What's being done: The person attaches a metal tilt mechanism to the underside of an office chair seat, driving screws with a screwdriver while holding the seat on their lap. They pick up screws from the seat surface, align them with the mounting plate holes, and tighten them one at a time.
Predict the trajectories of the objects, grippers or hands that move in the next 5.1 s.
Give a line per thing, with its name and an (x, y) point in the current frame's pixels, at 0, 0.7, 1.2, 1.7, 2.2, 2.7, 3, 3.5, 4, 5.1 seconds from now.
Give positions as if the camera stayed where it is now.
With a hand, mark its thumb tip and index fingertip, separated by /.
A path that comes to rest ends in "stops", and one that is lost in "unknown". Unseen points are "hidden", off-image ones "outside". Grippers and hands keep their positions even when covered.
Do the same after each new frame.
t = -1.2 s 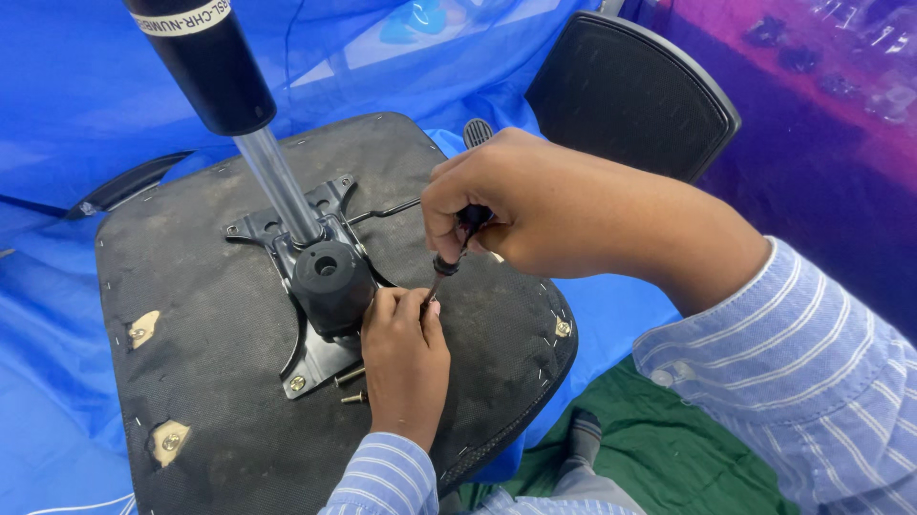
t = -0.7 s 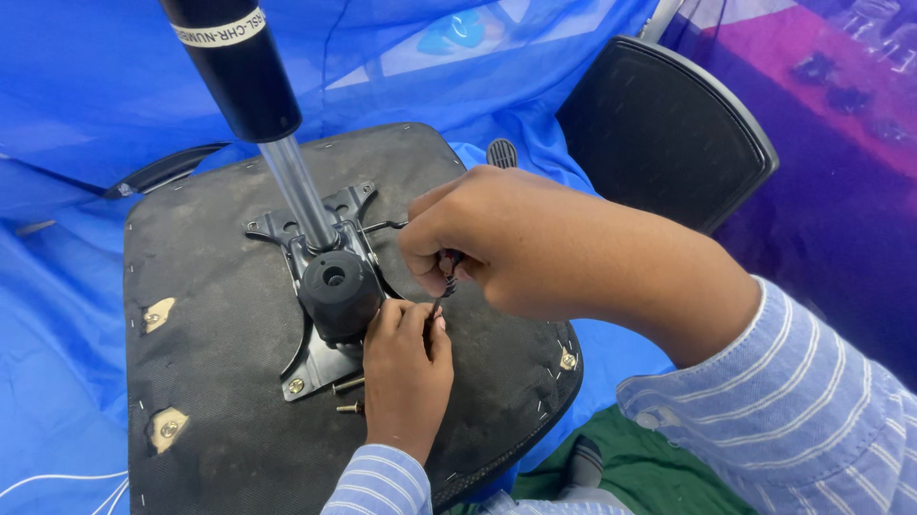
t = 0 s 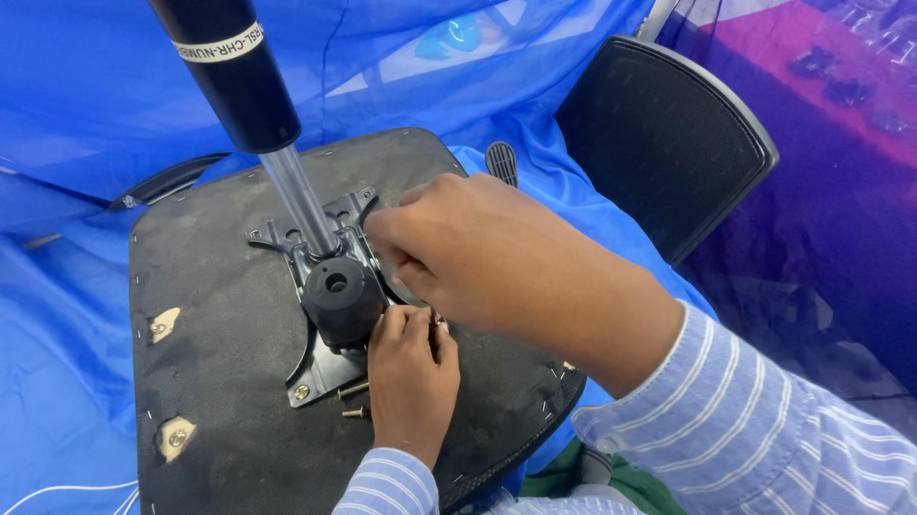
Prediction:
screwdriver with dark handle: (451, 283) (444, 280) (446, 271) (432, 268) (435, 289) (439, 278) (442, 272) (443, 284) (440, 279) (446, 289)
right hand: (410, 268)/(419, 267) (432, 268)/(425, 230) (426, 268)/(423, 228) (412, 292)/(412, 261) (386, 264)/(405, 238) (397, 241)/(441, 223) (411, 257)/(427, 241) (414, 252)/(434, 244) (435, 266)/(447, 226) (442, 289)/(439, 256)

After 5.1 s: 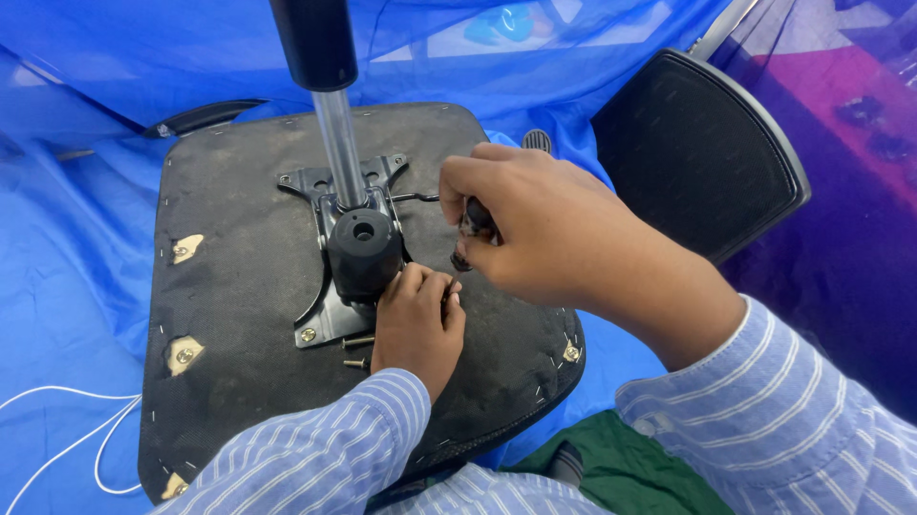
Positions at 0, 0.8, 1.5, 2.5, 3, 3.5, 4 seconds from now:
screwdriver with dark handle: (464, 249) (453, 245) (442, 236) (450, 244) (453, 245) (455, 246) (464, 242)
right hand: (461, 248)/(463, 216) (432, 207)/(473, 201) (404, 223)/(423, 186) (413, 222)/(453, 193) (431, 216)/(471, 197) (419, 208)/(470, 206) (420, 209)/(474, 172)

